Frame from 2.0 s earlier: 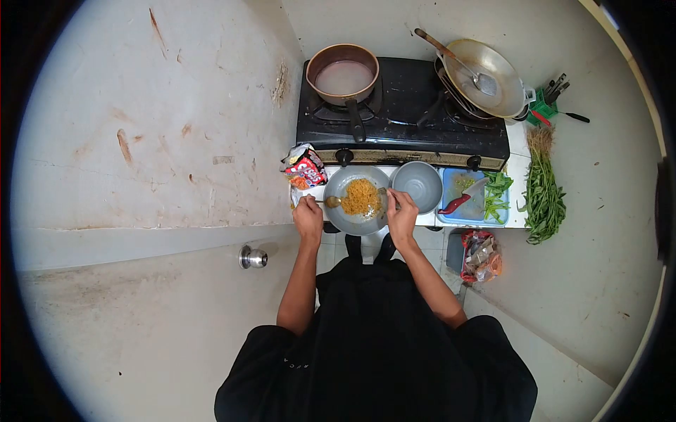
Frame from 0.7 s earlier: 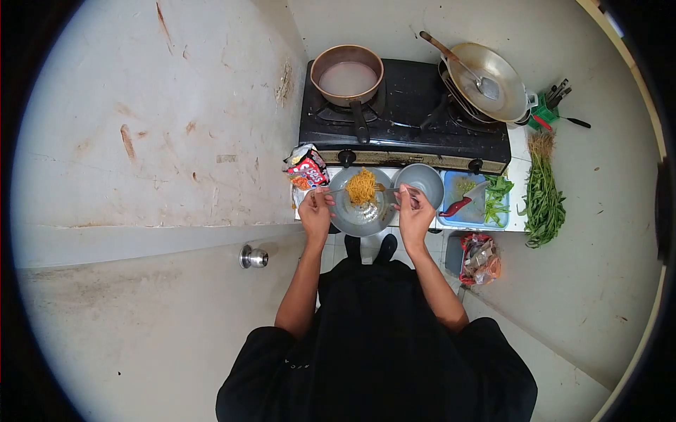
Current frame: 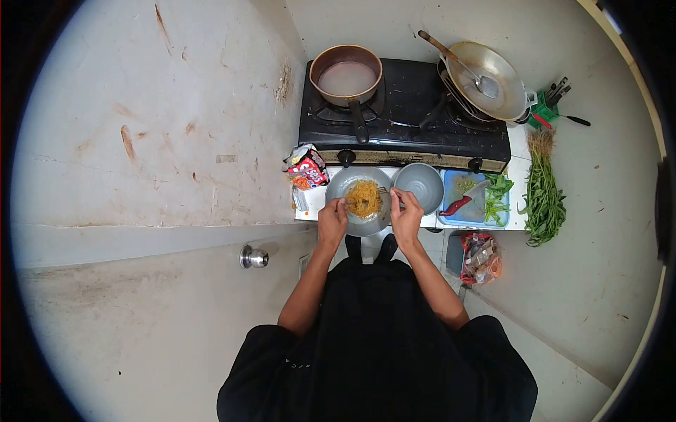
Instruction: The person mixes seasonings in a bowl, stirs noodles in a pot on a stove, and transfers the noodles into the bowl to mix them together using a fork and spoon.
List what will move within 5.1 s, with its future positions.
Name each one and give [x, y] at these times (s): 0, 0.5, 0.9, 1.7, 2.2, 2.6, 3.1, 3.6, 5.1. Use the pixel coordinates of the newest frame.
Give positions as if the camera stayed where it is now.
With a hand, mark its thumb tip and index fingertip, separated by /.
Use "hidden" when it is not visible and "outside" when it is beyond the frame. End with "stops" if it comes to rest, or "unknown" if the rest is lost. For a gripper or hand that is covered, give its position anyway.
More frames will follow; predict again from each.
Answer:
metal spoon: [353, 203] [333, 202] [344, 199] [343, 191] [330, 199] [341, 199] [341, 197] [349, 205] [331, 207]
metal fork: [387, 191] [385, 196] [383, 196] [387, 191] [390, 189] [383, 189] [386, 197] [392, 206] [383, 187]
left hand: [340, 197]/[342, 198] [317, 193]/[320, 197] [328, 194]/[336, 197] [317, 187]/[326, 189] [316, 190]/[317, 196] [326, 191]/[330, 196] [324, 191]/[331, 194] [339, 199]/[344, 203] [316, 194]/[318, 199]

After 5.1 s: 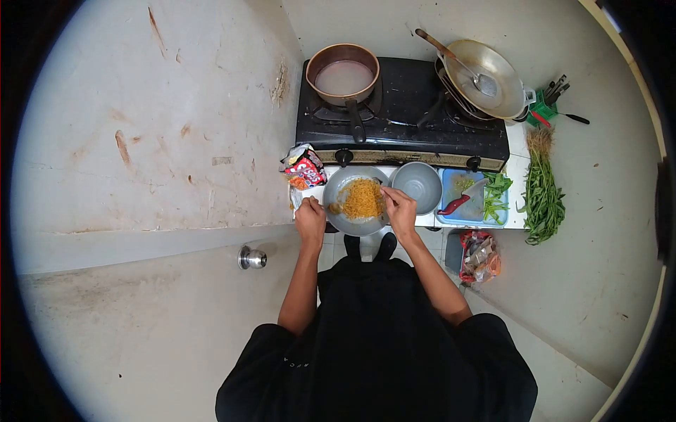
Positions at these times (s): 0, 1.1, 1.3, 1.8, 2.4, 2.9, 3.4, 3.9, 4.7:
metal spoon: [328, 207] [346, 183] [353, 189] [371, 206] [355, 203] [361, 213] [323, 204] [337, 195] [345, 207]
metal fork: [380, 187] [388, 194] [391, 194] [395, 198] [392, 205] [390, 202] [384, 196] [382, 195] [383, 203]
left hand: [314, 195]/[315, 200] [332, 181]/[337, 181] [343, 188]/[347, 188] [359, 200]/[361, 201] [345, 200]/[345, 200] [350, 207]/[351, 210] [313, 200]/[314, 200] [328, 196]/[329, 194] [339, 211]/[340, 206]
right hand: [386, 192]/[384, 185] [393, 198]/[393, 192] [397, 200]/[397, 194] [399, 202]/[399, 196] [394, 209]/[395, 203] [394, 207]/[394, 201] [387, 199]/[388, 194] [386, 198]/[386, 193] [388, 204]/[387, 199]

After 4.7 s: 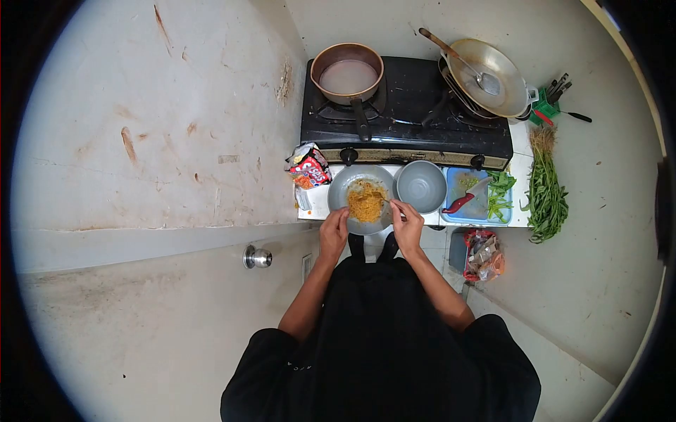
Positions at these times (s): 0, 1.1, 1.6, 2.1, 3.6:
metal fork: [389, 202] [369, 202] [347, 202] stops
left hand: [344, 210]/[345, 204] [324, 211]/[326, 207] [329, 214]/[330, 212] [334, 220]/[334, 218] [332, 225]/[320, 213]
right hand: [394, 202]/[393, 197] [374, 217]/[371, 207] [351, 224]/[341, 212] [346, 227]/[338, 217] [370, 230]/[368, 223]

